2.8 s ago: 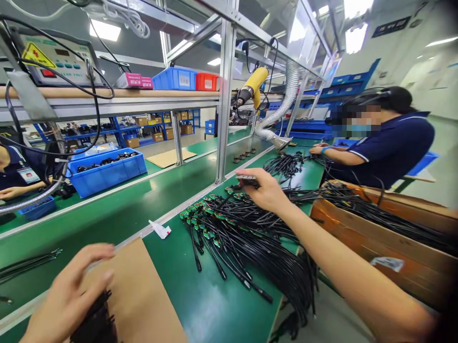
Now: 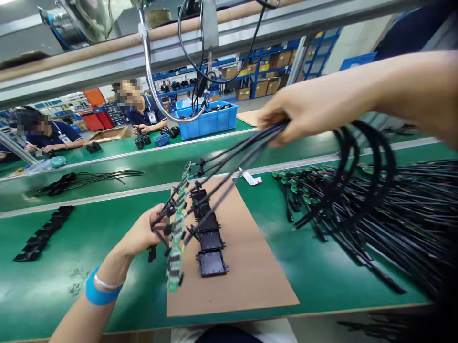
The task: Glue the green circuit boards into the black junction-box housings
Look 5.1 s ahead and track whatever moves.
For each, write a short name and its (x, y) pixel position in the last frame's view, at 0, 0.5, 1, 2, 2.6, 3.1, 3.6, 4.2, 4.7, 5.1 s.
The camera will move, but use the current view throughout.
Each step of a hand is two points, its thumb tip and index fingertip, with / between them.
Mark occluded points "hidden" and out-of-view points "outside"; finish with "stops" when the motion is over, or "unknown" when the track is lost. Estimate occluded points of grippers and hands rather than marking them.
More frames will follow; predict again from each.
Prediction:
round green circuit board with cables: (186, 175) (214, 204) (208, 197) (199, 192) stops
round green circuit board with cables: (181, 198) (215, 222) (211, 223) (214, 225) (205, 207) stops
round green circuit board with cables: (178, 224) (215, 239) (213, 239) (213, 239) (213, 239) (212, 241) (209, 220) stops
round green circuit board with cables: (175, 250) (215, 258) (213, 256) (213, 256) (213, 256) (213, 256) (213, 256) (216, 270) (214, 237) (211, 236)
round green circuit board with cables: (173, 276) (215, 275) hidden hidden hidden hidden hidden hidden (212, 279) (212, 279)
left hand: (174, 235)/(170, 219) (192, 251)/(194, 235) (176, 200)/(174, 209) (195, 234)/(195, 236) (186, 214)/(185, 217) (196, 236)/(199, 238) (192, 223)/(191, 228) (201, 261)/(204, 255) (196, 241)/(195, 246) (195, 260)/(200, 254)
right hand: (265, 100)/(280, 135) (221, 206)/(218, 202) (222, 192)/(223, 190) (213, 229)/(216, 224) (222, 202)/(219, 207) (215, 252)/(217, 243) (223, 215)/(217, 214) (213, 279)/(213, 270) (227, 231)/(226, 231) (233, 243)/(229, 243)

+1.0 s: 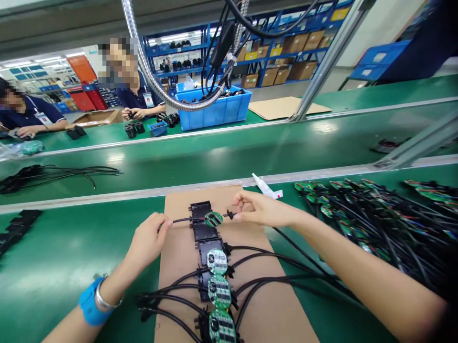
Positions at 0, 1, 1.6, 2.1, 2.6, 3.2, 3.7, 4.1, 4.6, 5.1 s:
round green circuit board with cables: (213, 219) (200, 209) stops
round green circuit board with cables: (217, 261) (221, 265) (206, 227) stops
round green circuit board with cables: (219, 291) (219, 291) (219, 291) (218, 294) (213, 252) stops
round green circuit board with cables: (222, 327) (222, 327) (222, 327) (222, 327) (222, 327) outside (220, 281) (216, 280) stops
left hand: (168, 221)/(166, 232) (193, 272)/(192, 275) (181, 235)/(180, 239) (195, 278)/(199, 282) (189, 254)/(188, 260) (201, 324)/(205, 314) (194, 288)/(192, 293) (192, 325)/(199, 314) outside (193, 342)/outside
right hand: (234, 216)/(234, 209) (220, 271)/(224, 265) (230, 222)/(225, 228) (222, 309)/(224, 296) (232, 244)/(223, 240) outside (238, 273)/(237, 273) (249, 300)/(242, 297) (275, 305)/(275, 323) (280, 299)/(280, 316)

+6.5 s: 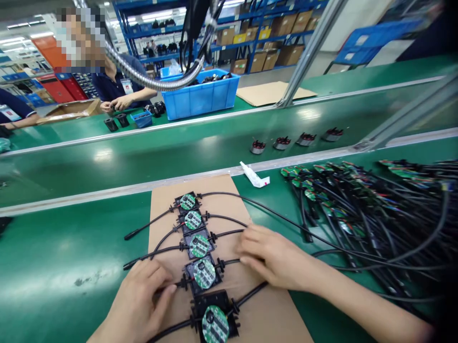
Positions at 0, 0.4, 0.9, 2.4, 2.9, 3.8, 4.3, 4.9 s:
white glue tube: (254, 176) (251, 179) (200, 205) (193, 209) (203, 189) (193, 197) (198, 199) (200, 195)
left hand: (170, 281)/(172, 285) (193, 239)/(195, 241) (208, 215)/(206, 227) (199, 217)/(207, 224) (192, 233)/(197, 222) (184, 227)/(186, 214) stops
right hand: (246, 245)/(243, 249) (241, 167)/(244, 169) (200, 215)/(206, 218) (200, 216)/(202, 204) (199, 188)/(206, 193) (186, 196)/(188, 199) (192, 198)/(196, 203) (193, 193)/(198, 198)

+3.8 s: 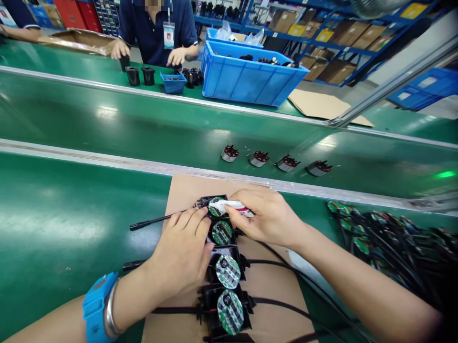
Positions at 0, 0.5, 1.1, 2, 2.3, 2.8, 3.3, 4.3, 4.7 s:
white glue tube: (233, 208) (239, 212) (246, 208) (245, 234) (252, 244) (258, 237) (270, 259) (269, 281) (279, 282)
left hand: (211, 243)/(213, 223) (211, 243)/(213, 224) (211, 242)/(212, 224) (207, 282)/(224, 255) (210, 282)/(225, 256) (232, 322)/(242, 298) (227, 330)/(238, 307) (226, 340)/(238, 309) outside/(240, 314)
right hand: (230, 206)/(230, 211) (238, 212)/(241, 219) (243, 206)/(244, 214) (240, 232)/(238, 236) (247, 242)/(252, 251) (254, 234)/(252, 240) (261, 253)/(265, 262) (262, 276)/(267, 289) (272, 278)/(277, 290)

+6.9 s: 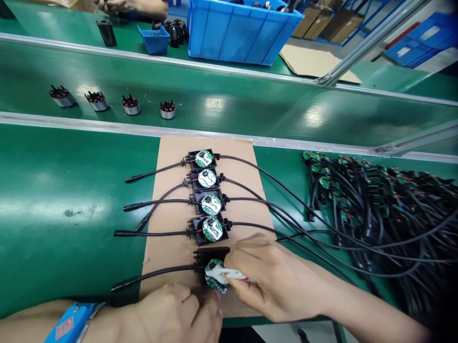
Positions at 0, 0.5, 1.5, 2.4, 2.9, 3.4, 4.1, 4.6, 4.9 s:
white glue tube: (229, 275) (245, 293) (265, 275) (290, 144) (293, 148) stops
round green circuit board with cables: (216, 275) (217, 276) (217, 275) (222, 281) (221, 285) (228, 281) (217, 265) stops
left hand: (206, 318)/(219, 312) (201, 326)/(221, 313) (205, 322)/(220, 311) (209, 314)/(224, 305) (187, 271)/(191, 276) (198, 287)/(203, 286) (199, 276)/(204, 267) (193, 262)/(187, 268) (192, 261)/(185, 268)
right hand: (233, 272)/(239, 284) (254, 290)/(263, 302) (264, 273)/(264, 282) (292, 135)/(299, 135) (257, 274)/(250, 275) (273, 310)/(264, 314) (236, 305)/(216, 265) (234, 303)/(217, 265) (233, 296)/(214, 264)

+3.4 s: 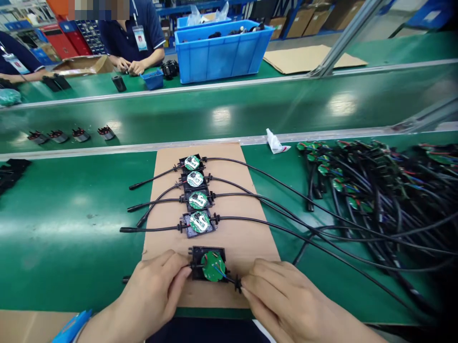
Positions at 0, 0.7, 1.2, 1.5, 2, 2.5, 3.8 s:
round green circuit board with cables: (213, 266) (206, 254) (206, 256) (206, 255) (209, 254) (207, 250) (205, 254)
left hand: (183, 268)/(190, 270) (185, 259)/(192, 254) (184, 252)/(181, 260) (183, 251)/(179, 259) (195, 272)/(210, 268) (190, 276)/(220, 257) (174, 228)/(179, 228)
right hand: (251, 289)/(244, 294) (225, 293)/(206, 256) (224, 292)/(207, 256) (222, 284)/(204, 254) (235, 271)/(233, 279) (232, 255)/(234, 269) (237, 221)/(227, 224)

